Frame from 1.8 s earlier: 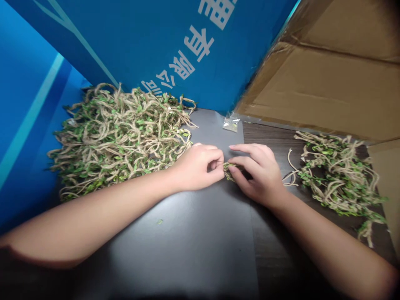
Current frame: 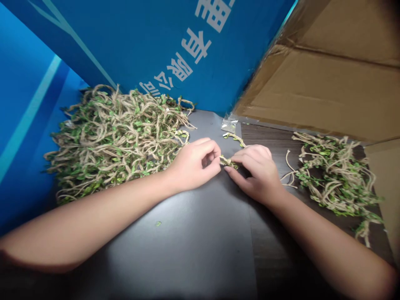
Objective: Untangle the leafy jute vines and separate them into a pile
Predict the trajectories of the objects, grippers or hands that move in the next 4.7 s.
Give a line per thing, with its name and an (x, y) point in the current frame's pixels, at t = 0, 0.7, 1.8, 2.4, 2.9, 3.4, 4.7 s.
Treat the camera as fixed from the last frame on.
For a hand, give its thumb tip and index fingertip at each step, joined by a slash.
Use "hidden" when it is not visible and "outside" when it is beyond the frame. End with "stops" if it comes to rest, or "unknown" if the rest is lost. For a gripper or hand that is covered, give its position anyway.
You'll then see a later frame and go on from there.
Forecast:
left hand: (217, 161)/(216, 163) (212, 153)/(222, 158) (226, 171)/(223, 172) (228, 171)/(224, 168) (225, 166)/(222, 167) (222, 169)/(218, 172) (221, 172)/(215, 176)
right hand: (227, 168)/(230, 164) (233, 167)/(230, 166) (230, 175)/(232, 180) (231, 170)/(229, 173) (230, 168)/(229, 166) (228, 172)/(228, 172) (228, 175)/(226, 176)

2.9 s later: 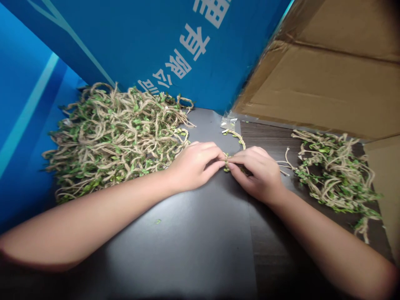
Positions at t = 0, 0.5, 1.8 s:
left hand: (224, 164)/(221, 165) (221, 167)/(218, 170) (221, 170)/(214, 174)
right hand: (229, 166)/(228, 164) (228, 170)/(227, 170) (227, 173)/(226, 173)

